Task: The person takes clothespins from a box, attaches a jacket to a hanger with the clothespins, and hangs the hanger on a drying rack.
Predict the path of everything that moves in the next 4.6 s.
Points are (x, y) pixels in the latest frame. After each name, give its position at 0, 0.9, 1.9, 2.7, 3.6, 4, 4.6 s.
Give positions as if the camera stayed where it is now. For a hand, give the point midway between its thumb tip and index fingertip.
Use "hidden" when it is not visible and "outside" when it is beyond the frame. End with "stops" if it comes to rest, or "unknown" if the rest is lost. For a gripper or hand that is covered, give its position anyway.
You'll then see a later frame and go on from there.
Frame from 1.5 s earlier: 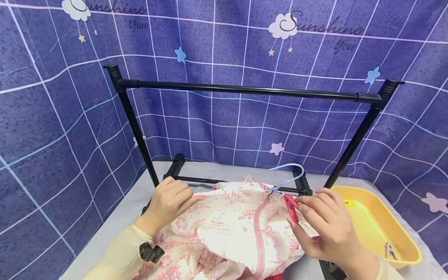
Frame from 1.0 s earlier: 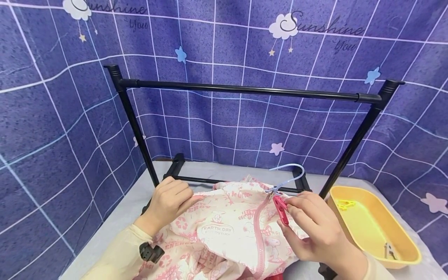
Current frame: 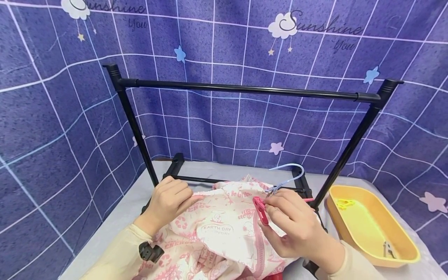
pink clothespin: (260, 210) (238, 208) (225, 199) (218, 194) (217, 196) stops
right hand: (259, 218) (238, 215) (226, 209) (219, 204) (215, 200) (218, 201) (214, 200)

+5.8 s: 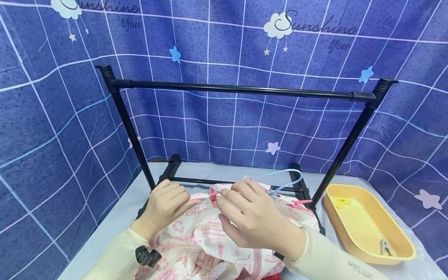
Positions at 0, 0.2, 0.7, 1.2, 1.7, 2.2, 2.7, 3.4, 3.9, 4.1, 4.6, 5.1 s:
white and pink patterned jacket: (223, 240) (224, 239) (228, 237) (230, 236) stops
right hand: (216, 208) (220, 209) (229, 210) (238, 212) (250, 212) (263, 207) (281, 201) (291, 201) (296, 201) (296, 202) (290, 205) (287, 205)

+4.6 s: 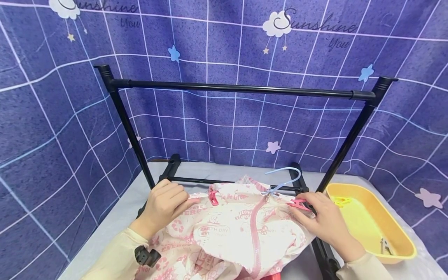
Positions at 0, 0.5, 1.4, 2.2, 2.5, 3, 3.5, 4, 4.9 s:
white and pink patterned jacket: (232, 235) (232, 235) (232, 235) (232, 235) (232, 234) (233, 232) (234, 231) (234, 230) (238, 223)
light blue hanger: (273, 189) (273, 190) (273, 190) (271, 189) (271, 187) (268, 183) (267, 178) (265, 176) (278, 161)
pink clothespin: (213, 198) (213, 198) (212, 197) (212, 196) (211, 196) (207, 190) (204, 187) (203, 184) (213, 166)
pink clothespin: (299, 205) (300, 206) (300, 207) (300, 205) (300, 204) (303, 199) (305, 193) (306, 190) (318, 181)
left hand: (185, 202) (185, 202) (185, 202) (185, 202) (184, 202) (183, 199) (182, 197) (182, 195) (180, 185)
right hand: (290, 205) (287, 204) (288, 204) (292, 206) (295, 205) (301, 204) (303, 199) (304, 198) (313, 191)

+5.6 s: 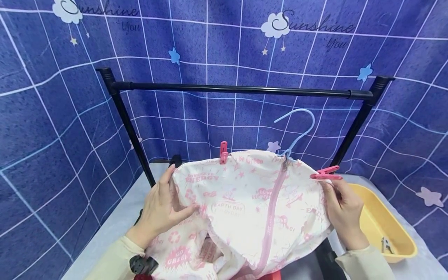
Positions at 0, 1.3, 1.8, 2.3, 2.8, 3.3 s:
white and pink patterned jacket: (242, 215) (253, 208) stops
light blue hanger: (288, 152) (299, 142) (301, 142) (299, 144) stops
pink clothespin: (223, 152) (235, 135) (235, 135) (232, 138) (230, 139) (229, 136)
pink clothespin: (326, 173) (335, 167) stops
left hand: (180, 185) (203, 207) (218, 211) (228, 216) (231, 214) (231, 210)
right hand: (319, 182) (328, 176) (331, 177) (329, 179) (325, 179) (326, 176)

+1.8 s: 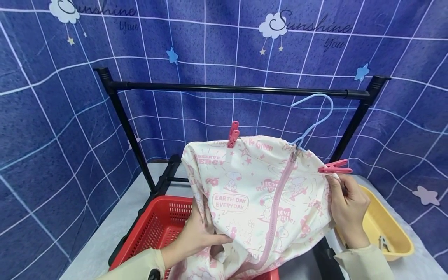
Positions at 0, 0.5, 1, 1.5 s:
left hand: (216, 211) (226, 215) (230, 213) (229, 210)

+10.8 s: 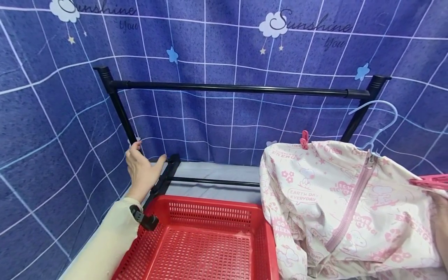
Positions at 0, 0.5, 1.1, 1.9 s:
left hand: (147, 149) (135, 145) stops

